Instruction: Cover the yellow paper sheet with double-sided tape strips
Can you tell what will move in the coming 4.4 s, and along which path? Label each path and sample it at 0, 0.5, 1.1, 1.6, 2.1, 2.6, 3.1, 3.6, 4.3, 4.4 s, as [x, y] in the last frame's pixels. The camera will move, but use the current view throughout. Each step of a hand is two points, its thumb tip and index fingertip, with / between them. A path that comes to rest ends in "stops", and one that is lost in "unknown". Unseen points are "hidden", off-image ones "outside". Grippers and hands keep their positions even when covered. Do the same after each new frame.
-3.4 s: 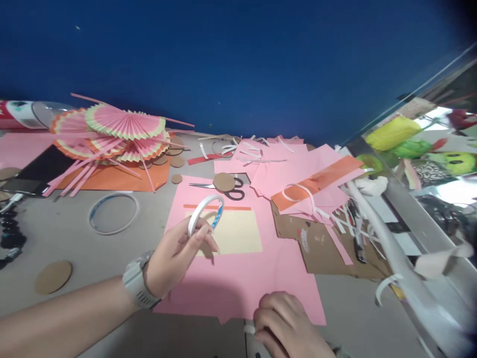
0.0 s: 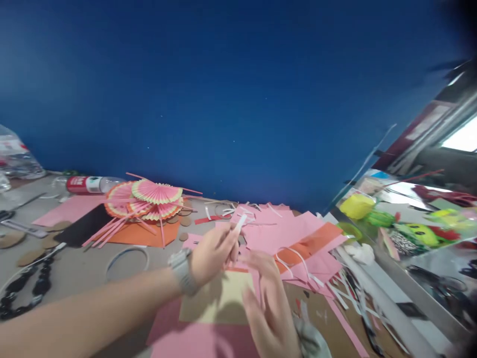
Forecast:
white double-sided tape roll: [238, 228] [200, 216] [139, 227] [147, 226] [171, 225] [144, 167] [175, 284] [190, 280] [203, 274] [205, 274]
yellow paper sheet: [218, 297] [213, 295] [199, 324] [245, 257] [218, 284] [255, 238] [216, 314] [214, 342] stops
large pink paper sheet: [212, 323] [212, 323] [222, 305] [224, 261] [222, 280] [245, 249] [231, 295] [222, 270] stops
large pink paper sheet: [231, 346] [231, 346] [231, 346] [231, 346] [238, 307] [246, 272] [237, 316] hidden hidden hidden
left hand: [238, 230]/[245, 237] [198, 205]/[202, 202] [128, 225]/[143, 228] [135, 223]/[152, 227] [159, 215]/[172, 221] [111, 171]/[150, 156] [169, 306]/[183, 307] [192, 303]/[195, 304] [194, 297]/[201, 301] [193, 297]/[203, 301]

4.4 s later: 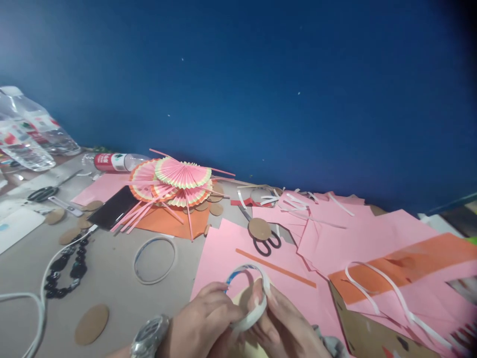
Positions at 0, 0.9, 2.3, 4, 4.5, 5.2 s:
white double-sided tape roll: [247, 296] [244, 305] [248, 310] [244, 313] [250, 314] [234, 318]
right hand: [273, 290]/[266, 320] [268, 312]/[255, 325] [285, 343]/[255, 341] [269, 316]/[250, 327] [267, 325]/[243, 327] [254, 345]/[253, 328]

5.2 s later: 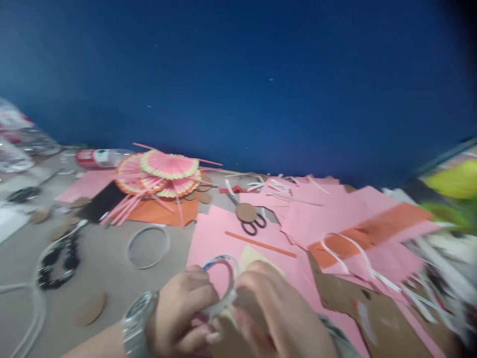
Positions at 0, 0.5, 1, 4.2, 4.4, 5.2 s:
white double-sided tape roll: [219, 284] [238, 297] [259, 297] [326, 350] stops
pile of pink paper scraps: [343, 224] [343, 224] [343, 224] [343, 224] [343, 224] [331, 200]
left hand: [218, 340]/[214, 321] [207, 317]/[203, 275] [214, 310]/[214, 319] unknown
right hand: [236, 302]/[236, 290] [238, 332]/[241, 338] [263, 327]/[253, 324] [263, 274]/[257, 249] [277, 213]/[280, 193] [319, 173]/[324, 168]

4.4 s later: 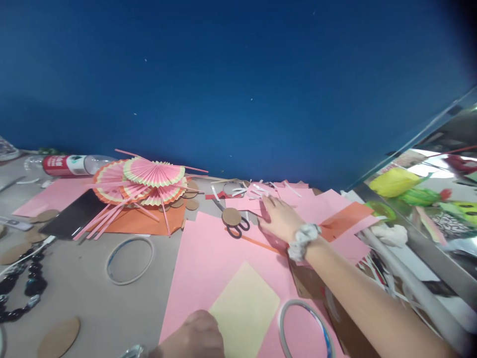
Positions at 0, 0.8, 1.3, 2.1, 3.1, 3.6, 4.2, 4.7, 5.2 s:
white double-sided tape roll: [305, 332] [305, 332] [305, 332] [305, 332] [305, 332] [305, 332] [305, 332] [305, 332] [294, 330]
large pink paper sheet: [238, 278] [238, 278] [238, 278] [238, 278] [238, 278] [238, 278] [225, 284] [230, 289] [235, 276]
large pink paper sheet: hidden [248, 301] [248, 301] [248, 301] [248, 301] [248, 301] [235, 301] [235, 304] [243, 296]
pile of pink paper scraps: [313, 217] [303, 203] [314, 213] [312, 213] [311, 190] [322, 215] stops
brown cardboard sheet: [339, 303] [339, 303] [339, 303] [345, 294] [350, 266] [347, 293] [345, 300] stops
right hand: [259, 216]/[261, 198] [292, 180]/[296, 175] [271, 231]/[268, 216] [278, 229]/[276, 203] [317, 205]/[308, 184] [266, 227]/[250, 211] [228, 252]/[225, 255] [239, 257]/[224, 267] [266, 340]/[262, 320]

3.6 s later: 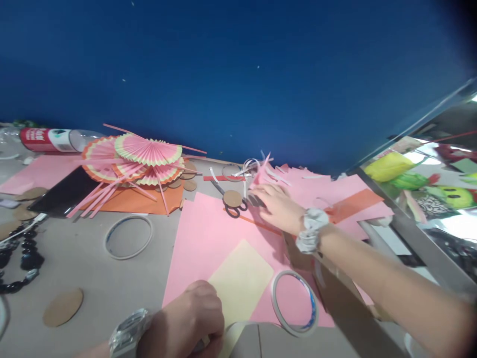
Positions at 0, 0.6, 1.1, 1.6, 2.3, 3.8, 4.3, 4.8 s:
white double-sided tape roll: [294, 302] [294, 302] [294, 302] [286, 296] [304, 287] [279, 250] [275, 272] [309, 277]
yellow paper sheet: [238, 285] [238, 285] [238, 285] [238, 285] [238, 285] hidden [217, 271] [233, 271]
large pink paper sheet: [238, 258] [230, 260] [233, 264] [231, 251] stops
large pink paper sheet: [244, 273] [233, 272] [233, 275] [240, 268] stops
brown cardboard sheet: [335, 264] [333, 273] stops
left hand: [217, 327]/[219, 346] [222, 347]/[208, 352] [218, 354]/[205, 341] [220, 337]/[211, 346] [208, 328]/[210, 338] unknown
right hand: [264, 207]/[249, 192] [228, 229]/[225, 232] [238, 234]/[223, 243] [261, 303]/[258, 287] [291, 303]/[286, 307] [278, 267]/[274, 268] [280, 293]/[263, 275] [304, 298]/[297, 286]

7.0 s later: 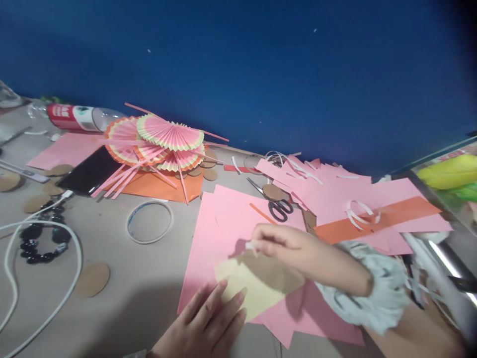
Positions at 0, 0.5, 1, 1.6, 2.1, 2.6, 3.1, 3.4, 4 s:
yellow paper sheet: [257, 281] [257, 287] [255, 291] [254, 288] [253, 288] [252, 288] [253, 290] [249, 291] [254, 301]
left hand: [230, 329]/[243, 311] [230, 339]/[248, 316] [232, 337]/[248, 320] outside/[240, 318] outside/[241, 317] outside/[240, 318] outside/[241, 317] [229, 335]/[232, 294] [219, 319]/[221, 277]
right hand: [256, 242]/[263, 256] [252, 258]/[259, 273] [229, 266]/[236, 278] [229, 264]/[239, 280] stops

